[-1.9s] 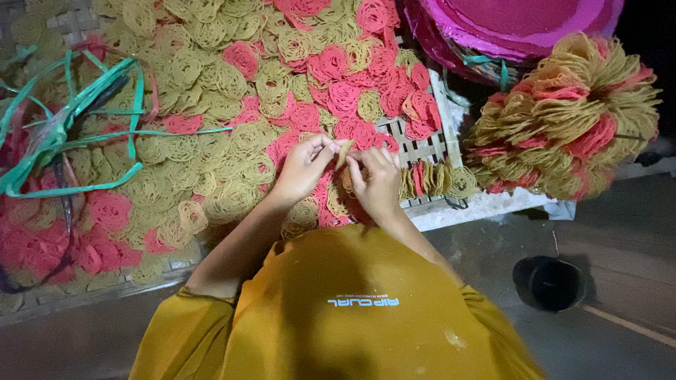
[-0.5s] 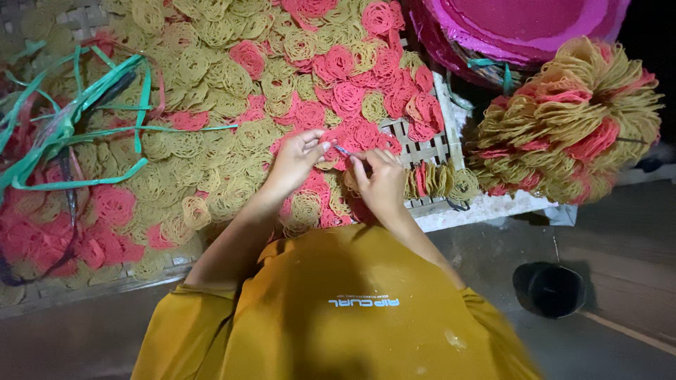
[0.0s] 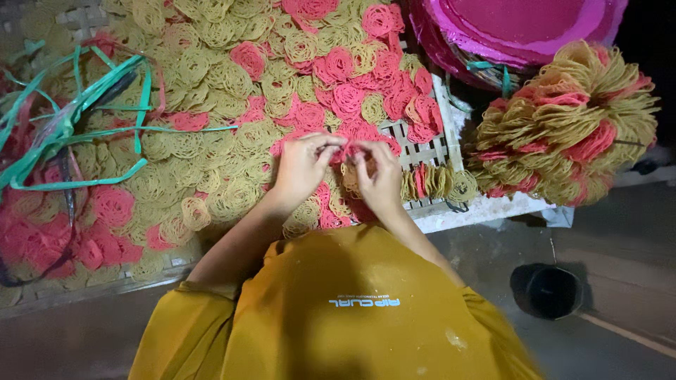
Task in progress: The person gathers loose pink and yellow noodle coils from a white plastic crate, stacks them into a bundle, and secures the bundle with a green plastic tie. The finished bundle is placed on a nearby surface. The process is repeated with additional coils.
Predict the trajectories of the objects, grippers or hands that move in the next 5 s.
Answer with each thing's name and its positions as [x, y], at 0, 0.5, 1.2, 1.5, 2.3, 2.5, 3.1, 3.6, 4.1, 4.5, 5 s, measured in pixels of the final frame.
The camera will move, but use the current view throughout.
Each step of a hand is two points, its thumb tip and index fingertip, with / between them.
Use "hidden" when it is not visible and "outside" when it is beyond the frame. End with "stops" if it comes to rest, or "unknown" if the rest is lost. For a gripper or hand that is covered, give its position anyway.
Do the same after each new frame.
pink noodle coil: hidden hidden [341, 138] [352, 161] hidden hidden hidden hidden hidden hidden hidden
yellow noodle coil: [277, 80] [277, 80] [277, 80] [277, 80] [277, 80] [279, 74] [285, 91] [337, 134] [358, 165] hidden hidden
yellow noodle coil: hidden hidden hidden hidden hidden hidden hidden hidden hidden [295, 142] [319, 138]
left hand: [335, 147]/[344, 140] [336, 168]/[340, 134] [335, 150]/[343, 130] [348, 151]/[356, 139] [289, 128]/[280, 102] [294, 104]/[273, 59] [279, 92]/[279, 77] [332, 145]/[336, 122] [355, 157]/[359, 153] [284, 149]/[309, 127] [313, 139]/[325, 132]
right hand: [361, 156]/[358, 146] [370, 157]/[364, 155] [354, 151]/[355, 149] [360, 155]/[362, 153] [368, 162]/[366, 156] [362, 164]/[357, 157] [357, 159]/[355, 151] [353, 152]/[356, 153] [383, 156]/[379, 144] [364, 163]/[359, 159] [345, 155]/[348, 157]

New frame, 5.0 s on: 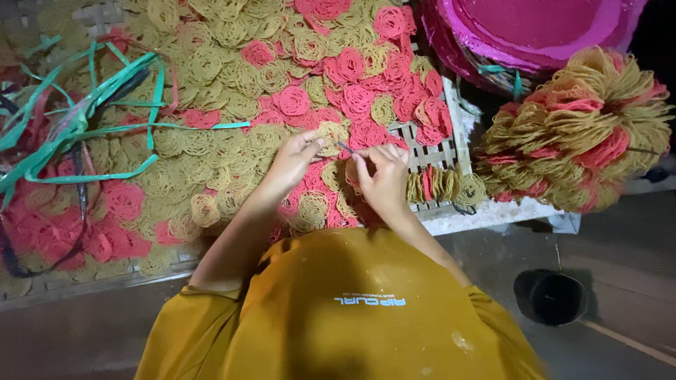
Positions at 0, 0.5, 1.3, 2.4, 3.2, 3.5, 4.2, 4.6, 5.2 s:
yellow noodle coil: [331, 138] [342, 141] [358, 158] hidden hidden hidden hidden hidden hidden
yellow noodle coil: hidden hidden hidden [336, 139] [353, 166] hidden hidden hidden hidden
yellow noodle coil: hidden hidden hidden hidden hidden hidden [340, 140] [352, 164] hidden
left hand: [324, 139]/[337, 132] [333, 149]/[340, 131] [358, 147]/[364, 140] [327, 142]/[337, 126] [344, 152]/[355, 136] [263, 147]/[259, 121] [334, 144]/[349, 131] [341, 150]/[354, 144] [285, 177]/[297, 159]
right hand: [356, 156]/[359, 158] [357, 156]/[363, 157] [363, 162]/[367, 161] [355, 159]/[358, 158] [361, 162]/[360, 156] [365, 162]/[361, 157] [352, 156]/[355, 158] [372, 153]/[370, 141] [352, 164]/[349, 162]

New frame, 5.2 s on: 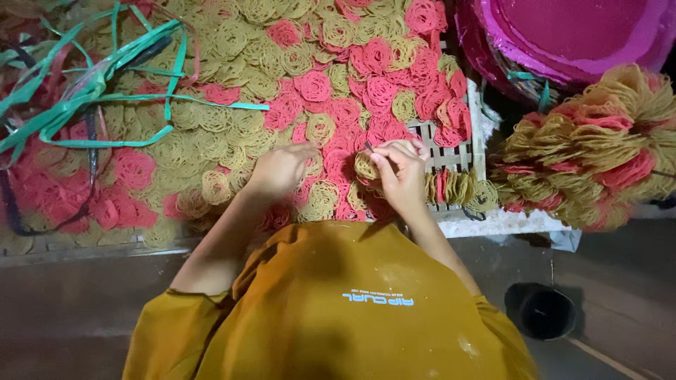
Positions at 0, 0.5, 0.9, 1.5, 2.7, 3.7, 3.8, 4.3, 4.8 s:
yellow noodle coil: [309, 165] [314, 135] [354, 139] [368, 161] hidden hidden hidden hidden hidden
yellow noodle coil: [320, 129] [320, 129] [320, 129] [320, 129] [374, 139] [378, 152] hidden hidden hidden
left hand: [302, 163]/[316, 147] [306, 133]/[316, 127] [341, 140]/[355, 124] [374, 150]/[379, 138] [354, 138]/[360, 136] [373, 142]/[376, 136] [380, 140]/[385, 131] [348, 16]/outside [354, 109]/[365, 96]
right hand: [374, 157]/[371, 154] [365, 162]/[364, 162] [366, 150]/[370, 152] [378, 156]/[379, 151] [373, 148]/[376, 149] [390, 149]/[390, 137] [383, 147]/[386, 142] [381, 150]/[382, 148] [373, 134]/[373, 139]

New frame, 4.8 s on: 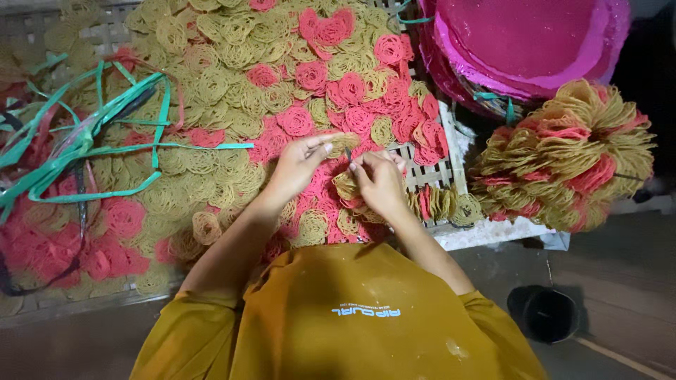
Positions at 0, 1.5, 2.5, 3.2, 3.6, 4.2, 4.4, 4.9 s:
yellow noodle coil: hidden hidden [340, 156] [358, 184] hidden hidden hidden hidden
pink noodle coil: hidden hidden hidden hidden [316, 177] [312, 155] [321, 157] [335, 162]
left hand: [332, 145]/[341, 131] [278, 102]/[264, 77] [329, 161]/[336, 150] [353, 170]/[359, 164] [319, 188]/[315, 165] [299, 155]/[305, 143] [311, 161]/[315, 147] [319, 174]/[327, 158]
right hand: [353, 165]/[354, 170] [360, 175]/[361, 177] [349, 166]/[354, 167] [366, 171]/[365, 164] [365, 171]/[372, 176] [337, 175]/[338, 179] [337, 171]/[338, 175] [339, 170]/[344, 174]

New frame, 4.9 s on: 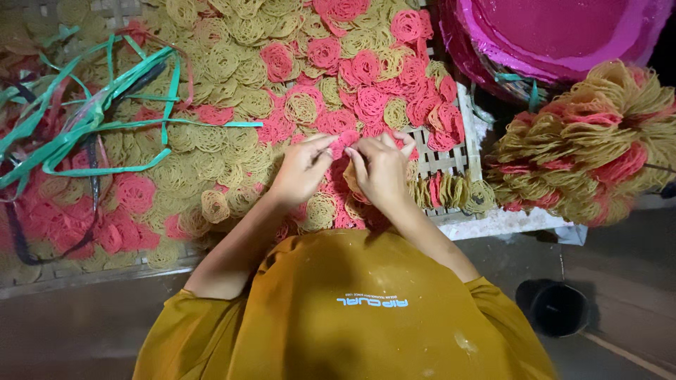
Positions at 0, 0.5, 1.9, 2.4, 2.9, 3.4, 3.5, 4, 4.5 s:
pink noodle coil: hidden hidden [339, 137] [332, 143] [339, 135] [358, 157] [359, 163] hidden hidden
left hand: [328, 154]/[337, 138] [343, 150]/[350, 144] [331, 117]/[337, 112] [331, 156]/[332, 139] [336, 129]/[351, 113] [356, 150]/[370, 142] [356, 154]/[361, 145] [349, 163]/[356, 156] [379, 162]/[378, 154]
right hand: [349, 150]/[354, 155] [356, 154]/[359, 153] [354, 151]/[355, 154] [357, 154]/[357, 155] [344, 156]/[348, 159] [365, 157]/[365, 156] [370, 159]/[369, 156] [503, 218]/[500, 205] [497, 202]/[494, 201]

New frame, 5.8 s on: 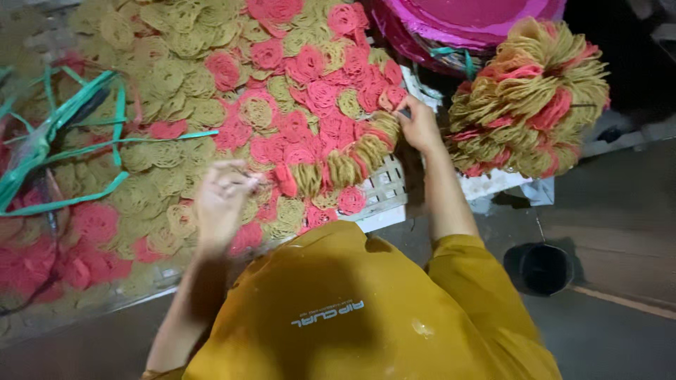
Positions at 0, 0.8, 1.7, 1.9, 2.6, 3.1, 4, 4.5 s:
string of threaded yellow and pink noodle coils: [343, 168] [285, 120] [246, 140] [227, 140] [229, 129] [226, 130] [222, 127] [229, 127]
yellow noodle coil: hidden hidden hidden hidden [134, 155] [159, 163] [156, 162] [182, 168]
left hand: [252, 183]/[242, 165] [164, 143]/[142, 132] [127, 170]/[124, 156] [123, 187]/[126, 175] [117, 158]/[123, 147] [148, 168]/[147, 149] [144, 165]/[148, 149] [154, 189]/[147, 162]
right hand: [388, 106]/[396, 103] [347, 63]/[352, 64] [210, 155]/[204, 153] [200, 158]/[186, 153] [184, 170]/[175, 164] [175, 172]/[175, 168] [190, 151]/[183, 141] [192, 157]/[187, 151]

